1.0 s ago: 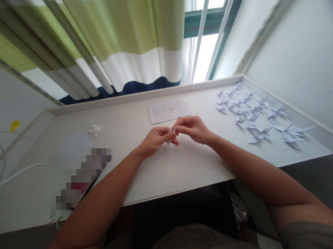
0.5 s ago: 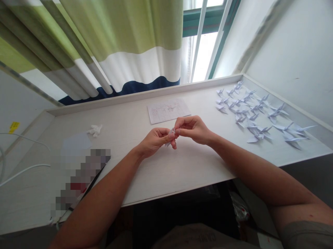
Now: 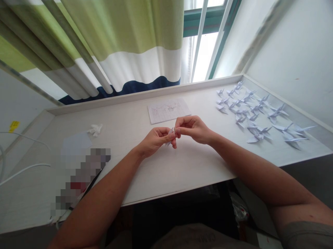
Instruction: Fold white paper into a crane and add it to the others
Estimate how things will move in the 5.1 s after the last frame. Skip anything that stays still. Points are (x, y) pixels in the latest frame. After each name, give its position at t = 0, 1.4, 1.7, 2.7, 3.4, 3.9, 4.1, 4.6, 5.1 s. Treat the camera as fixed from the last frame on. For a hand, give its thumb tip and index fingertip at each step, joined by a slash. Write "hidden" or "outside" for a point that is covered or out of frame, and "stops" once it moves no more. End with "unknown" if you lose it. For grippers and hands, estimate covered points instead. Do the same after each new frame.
left hand: (177, 135)/(176, 140) (179, 131)/(175, 132) (178, 131)/(175, 132) (176, 128)/(173, 134) (176, 130)/(176, 138) (177, 131)/(176, 140) (176, 129)/(176, 133) (178, 129)/(177, 132) (179, 132)/(178, 132)
right hand: (174, 131)/(178, 134) (171, 128)/(174, 131) (171, 128)/(174, 131) (174, 120)/(173, 127) (174, 129)/(173, 131) (176, 130)/(175, 134) (172, 128)/(174, 130) (172, 124)/(174, 128) (172, 126)/(177, 130)

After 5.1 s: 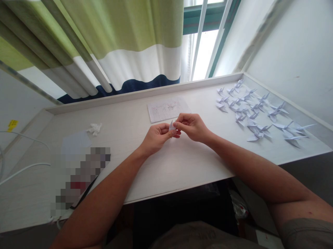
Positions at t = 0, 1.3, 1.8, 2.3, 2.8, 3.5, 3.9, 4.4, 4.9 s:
left hand: (180, 131)/(178, 131) (175, 125)/(175, 127) (174, 126)/(173, 126) (174, 126)/(175, 129) (174, 128)/(176, 133) (176, 130)/(176, 135) (175, 125)/(174, 128) (176, 125)/(174, 128) (175, 123)/(173, 126)
right hand: (172, 124)/(177, 128) (177, 114)/(172, 118) (173, 124)/(171, 120) (173, 127)/(173, 125) (175, 129)/(174, 128) (175, 132)/(179, 130) (175, 126)/(177, 128) stops

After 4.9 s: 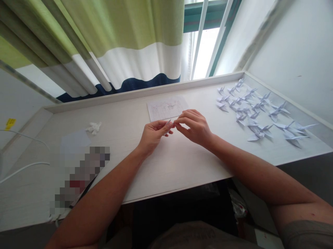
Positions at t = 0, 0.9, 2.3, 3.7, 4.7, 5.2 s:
left hand: (175, 122)/(173, 126) (173, 121)/(170, 123) (173, 123)/(171, 123) (176, 126)/(172, 127) (175, 125)/(171, 124) (178, 129)/(170, 128)

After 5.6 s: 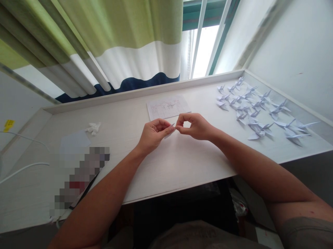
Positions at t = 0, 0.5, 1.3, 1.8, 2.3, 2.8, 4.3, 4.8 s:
left hand: (177, 128)/(172, 128) (174, 124)/(166, 122) (175, 126)/(167, 124) (174, 126)/(171, 124) (175, 126)/(172, 127) (176, 126)/(174, 129) (173, 123)/(172, 123) (171, 121)/(168, 123)
right hand: (176, 129)/(180, 130) (174, 123)/(176, 125) (175, 124)/(177, 126) (171, 125)/(175, 128) (172, 124)/(174, 128) stops

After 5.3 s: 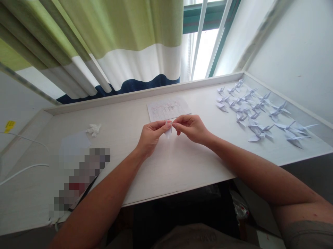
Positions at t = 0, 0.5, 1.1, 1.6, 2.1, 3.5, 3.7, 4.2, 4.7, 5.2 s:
white paper crane: (169, 129) (171, 130) (171, 126) (174, 128) (171, 127) (224, 115) (226, 115) (225, 120) stops
left hand: (173, 124)/(172, 123) (175, 126)/(170, 124) (172, 123)/(169, 124) (175, 129)/(171, 124) (169, 128)/(165, 123) (227, 114)/(223, 107) (228, 114)/(224, 108) (207, 108)/(206, 107) (82, 137)/(82, 135) (73, 158)/(76, 161)
right hand: (170, 127)/(172, 128) (171, 124)/(174, 128) (175, 118)/(172, 119) (173, 126)/(173, 124) (174, 126)/(176, 125) (224, 123)/(233, 119) (226, 122)/(232, 120) (219, 120)/(220, 123) (102, 140)/(100, 143) (80, 153)/(82, 155)

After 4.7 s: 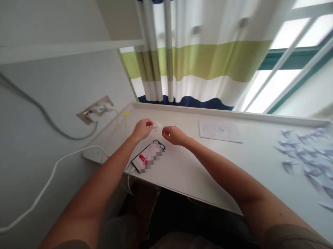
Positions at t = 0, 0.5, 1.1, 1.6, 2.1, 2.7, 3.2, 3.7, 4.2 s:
white square paper sheet: (144, 136) (141, 131) (146, 131) (158, 125) (215, 136) (219, 137) (224, 146) (222, 138) (221, 137)
left hand: (153, 128)/(154, 126) (141, 139)/(141, 141) (143, 139)/(141, 128) (156, 127)/(156, 127) (215, 133)/(209, 134) (215, 136)/(210, 137) (218, 141)/(216, 138) (220, 138)/(212, 135) (219, 137)/(209, 135)
right hand: (165, 135)/(162, 136) (145, 137)/(145, 138) (149, 123)/(150, 124) (163, 119)/(163, 122) (226, 134)/(223, 135) (231, 138)/(228, 136) (234, 135)/(228, 141) (226, 141)/(221, 136) (227, 141)/(224, 135)

